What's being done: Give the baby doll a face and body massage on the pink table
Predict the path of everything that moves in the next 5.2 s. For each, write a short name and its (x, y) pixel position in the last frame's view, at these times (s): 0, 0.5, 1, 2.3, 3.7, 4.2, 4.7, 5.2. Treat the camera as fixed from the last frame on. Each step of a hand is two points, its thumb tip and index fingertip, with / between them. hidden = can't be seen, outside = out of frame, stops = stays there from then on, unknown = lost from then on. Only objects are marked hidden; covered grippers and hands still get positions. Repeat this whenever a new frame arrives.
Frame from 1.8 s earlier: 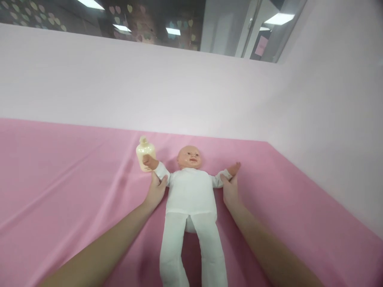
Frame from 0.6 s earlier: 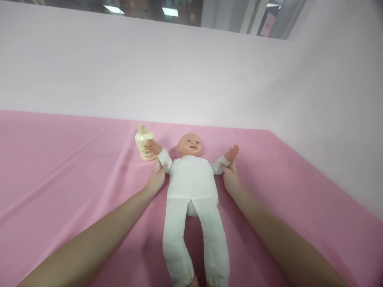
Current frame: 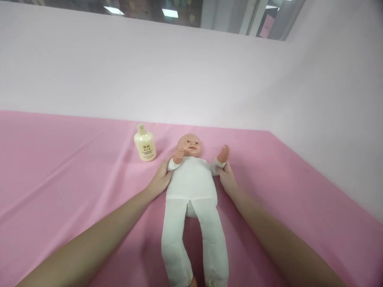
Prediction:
right hand: (216, 166)/(217, 158) (228, 160)/(237, 155) (215, 167)/(214, 158) (213, 172)/(208, 160) (215, 167)/(214, 158) unknown

